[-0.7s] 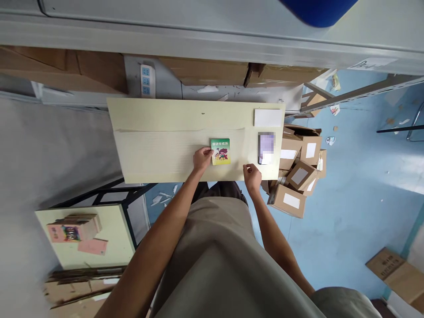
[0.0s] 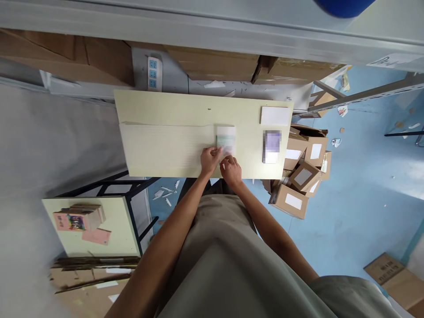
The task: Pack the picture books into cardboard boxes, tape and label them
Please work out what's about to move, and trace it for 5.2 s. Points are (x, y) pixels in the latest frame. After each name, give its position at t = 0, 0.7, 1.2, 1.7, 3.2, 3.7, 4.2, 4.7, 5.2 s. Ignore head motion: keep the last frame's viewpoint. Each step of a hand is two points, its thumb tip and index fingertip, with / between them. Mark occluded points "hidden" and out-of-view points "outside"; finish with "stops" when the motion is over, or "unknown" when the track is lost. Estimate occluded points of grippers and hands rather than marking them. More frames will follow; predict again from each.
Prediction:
small green picture book: (226, 145) (224, 148) (221, 144) (217, 148) (208, 148) stops
translucent white foam wrap: (182, 150) (179, 150) (178, 148) (172, 145) (169, 147) stops
yellow and black utility knife: hidden hidden hidden outside outside (217, 117) (206, 148) (202, 141) (202, 141)
left hand: (219, 148)/(219, 151) (216, 151)/(218, 150) (227, 157)/(224, 153) (218, 156)/(223, 156) outside (193, 150)/(195, 138) (190, 150)/(193, 134) stops
right hand: (222, 164)/(220, 165) (229, 139)/(232, 136) (225, 139)/(228, 132) (223, 146)/(217, 144) outside (208, 132)/(211, 115) (199, 153)/(205, 144) (194, 148)/(200, 136) (194, 149)/(200, 136)

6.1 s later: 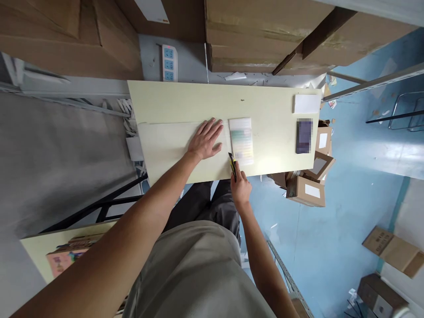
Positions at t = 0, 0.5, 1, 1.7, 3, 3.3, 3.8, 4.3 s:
small green picture book: (242, 143) (242, 143) (242, 143) (242, 143) (266, 133) (273, 135) (227, 129) (192, 148)
translucent white foam wrap: (185, 148) (185, 148) (185, 148) (185, 148) (250, 130) (253, 128) (225, 121) (196, 139)
yellow and black utility knife: (233, 167) (241, 191) (288, 137) outside outside stops
left hand: (221, 144)/(225, 125) (222, 145)/(225, 126) (236, 136)/(240, 118) (272, 53)/(280, 6) (264, 137)/(256, 136) (285, 149)/(267, 144) (229, 160)/(232, 147) (152, 163)/(157, 136)
right hand: (233, 175)/(237, 162) (242, 199)/(245, 185) (280, 151)/(294, 132) outside (289, 139)/(279, 134) (312, 144)/(290, 132) (221, 151)/(225, 158) (203, 145)/(215, 162)

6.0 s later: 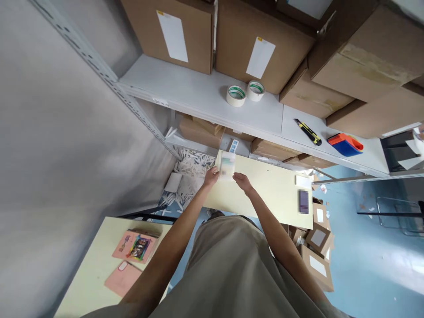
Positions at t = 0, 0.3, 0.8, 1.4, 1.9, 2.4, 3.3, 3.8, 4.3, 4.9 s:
brown cardboard box with white labels: outside outside outside outside outside outside (274, 236) (286, 198) (289, 184) (282, 184)
left hand: (223, 171)/(221, 168) (212, 197)/(213, 196) (209, 288)/(208, 280) outside outside outside (240, 255)/(228, 243) (255, 186)/(248, 182) (260, 170)/(262, 169) unknown
right hand: (231, 176)/(232, 174) (230, 199)/(229, 197) (218, 263)/(216, 254) outside outside outside (339, 243)/(328, 232) (331, 213)/(331, 207) (322, 203)/(320, 199) (323, 184)/(307, 176)

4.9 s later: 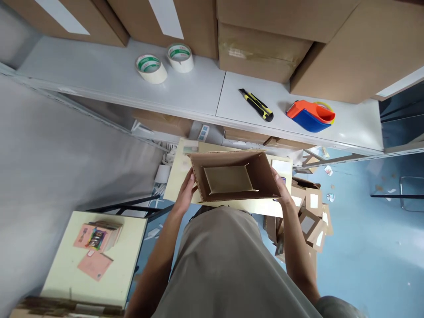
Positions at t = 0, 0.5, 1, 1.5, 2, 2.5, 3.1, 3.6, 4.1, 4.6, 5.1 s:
brown cardboard box with white labels: (232, 176) (240, 176) (236, 173) (236, 170) (236, 171) (236, 170) (236, 171) (236, 174) (235, 170) (237, 170) (237, 165)
right hand: (275, 174)/(266, 164) (273, 175)/(276, 163) (262, 175)/(269, 162) (272, 193)/(270, 180) (267, 176)/(283, 159) (267, 177)/(266, 173) (265, 178)/(265, 172) (267, 178)/(265, 174) (268, 174)/(264, 171) (277, 170)/(272, 167) (300, 120)/(310, 112)

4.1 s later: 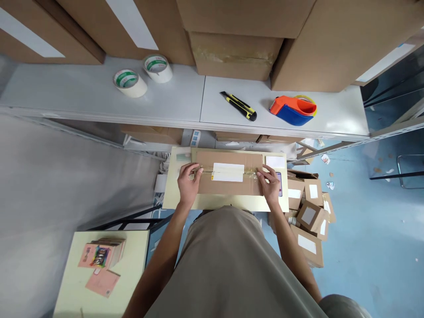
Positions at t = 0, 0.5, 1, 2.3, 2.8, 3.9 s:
orange and blue tape dispenser: (293, 110) (293, 110) (291, 108) (199, 187) (191, 188) (176, 171)
left hand: (201, 168)/(199, 166) (205, 161)/(204, 161) (262, 135)/(265, 136) (157, 175)/(175, 177) (145, 177)/(164, 179) (189, 170)/(196, 173)
right hand: (259, 172)/(256, 170) (267, 168)/(263, 165) (284, 115)/(293, 106) (194, 201)/(207, 186) (185, 202)/(198, 185) (159, 176)/(190, 183)

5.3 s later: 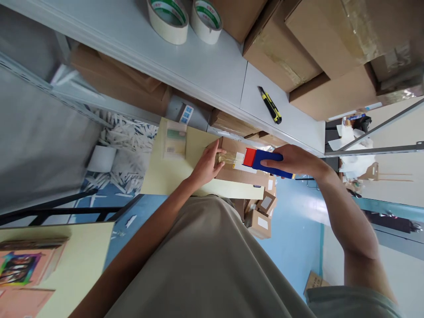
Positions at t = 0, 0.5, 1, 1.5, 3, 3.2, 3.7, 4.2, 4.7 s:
brown cardboard box with white labels: (240, 165) (248, 167) (254, 170) (240, 169) (284, 169) (284, 169) (284, 169) (260, 164) (262, 162)
orange and blue tape dispenser: (266, 163) (261, 165) (272, 168) (302, 179) (304, 136) (303, 122) (297, 120) stops
left hand: (223, 163)/(220, 137) (228, 160)/(222, 151) (231, 154)/(227, 153) (216, 159)/(211, 157) (308, 149)/(310, 140) (314, 150)/(321, 139) (259, 158)/(253, 148) (227, 157)/(220, 161) (224, 157)/(218, 155)
right hand: (258, 163)/(276, 169) (253, 166)/(268, 170) (270, 169)/(277, 173) (303, 181)/(301, 185) (305, 147)/(305, 141) (302, 133)/(304, 125) (297, 147)/(300, 135) (272, 167)/(262, 172) (273, 172)/(269, 176)

